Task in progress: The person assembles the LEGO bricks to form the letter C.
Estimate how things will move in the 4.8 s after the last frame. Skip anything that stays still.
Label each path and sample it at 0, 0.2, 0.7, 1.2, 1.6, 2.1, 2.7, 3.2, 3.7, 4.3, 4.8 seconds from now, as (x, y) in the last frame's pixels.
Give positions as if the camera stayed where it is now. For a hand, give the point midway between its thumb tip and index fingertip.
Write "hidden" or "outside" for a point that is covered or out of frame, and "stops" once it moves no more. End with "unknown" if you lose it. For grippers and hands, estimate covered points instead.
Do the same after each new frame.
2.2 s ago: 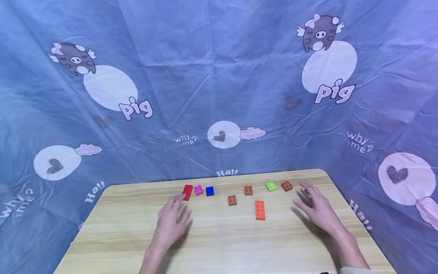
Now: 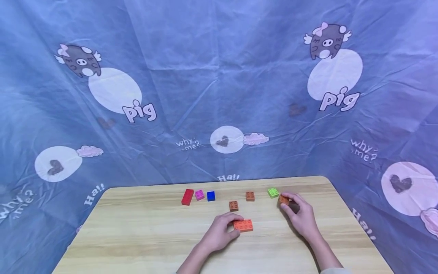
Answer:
brown square LEGO brick: (283, 200) (276, 207) (260, 221) (252, 227) (251, 227) (250, 227) (252, 227) (251, 225) stops
right hand: (287, 202) (279, 209) (263, 223) (252, 230) (252, 229) (251, 229) (252, 230) (251, 226) (248, 228) stops

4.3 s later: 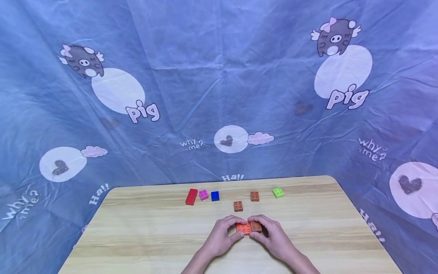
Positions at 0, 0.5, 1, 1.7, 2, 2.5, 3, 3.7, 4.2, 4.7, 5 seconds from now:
pink square LEGO brick: (203, 195) (203, 195) (203, 195) (206, 196) (207, 197) (209, 197) (229, 216) (237, 227) stops
left hand: (251, 231) (231, 211) (209, 201) (210, 199) (210, 200) (212, 199) (232, 219) (242, 233) (245, 231) stops

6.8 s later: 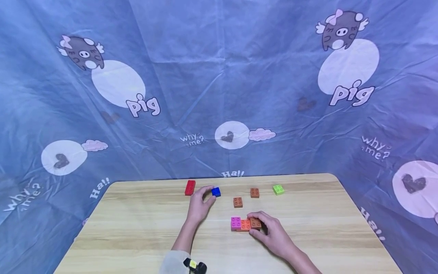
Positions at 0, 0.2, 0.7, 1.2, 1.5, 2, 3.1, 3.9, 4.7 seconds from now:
blue square LEGO brick: (216, 192) (216, 192) (227, 198) (234, 216) (233, 218) (235, 221) stops
left hand: (218, 193) (218, 193) (229, 199) (238, 218) (238, 221) (242, 224) (245, 226) stops

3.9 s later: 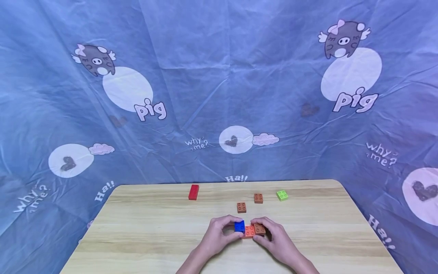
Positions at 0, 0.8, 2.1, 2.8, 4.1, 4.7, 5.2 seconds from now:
left hand: (248, 232) (248, 230) (248, 232) (249, 228) (244, 203) (244, 205) (235, 207)

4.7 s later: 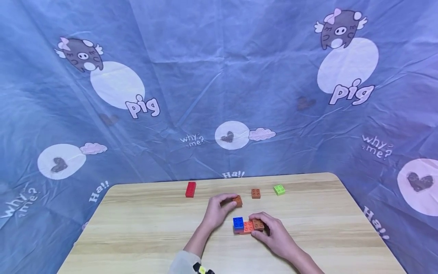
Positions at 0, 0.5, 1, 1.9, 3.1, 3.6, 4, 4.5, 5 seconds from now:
brown square LEGO brick: (237, 202) (230, 202) (235, 219) stops
left hand: (241, 201) (232, 204) (237, 220) (242, 223) (247, 223) (247, 221) (249, 223) (248, 223) (235, 197)

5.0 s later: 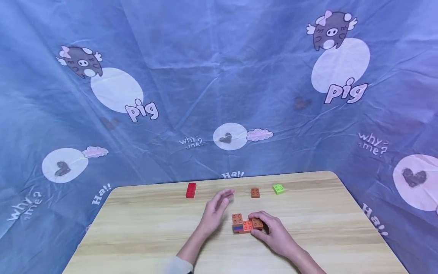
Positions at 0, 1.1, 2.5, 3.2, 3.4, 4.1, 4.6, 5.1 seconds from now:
brown square LEGO brick: (255, 193) (255, 194) (232, 210) (237, 216) stops
left hand: (234, 197) (262, 197) (239, 213) (243, 218) (240, 211) (247, 217) (248, 217) (242, 209)

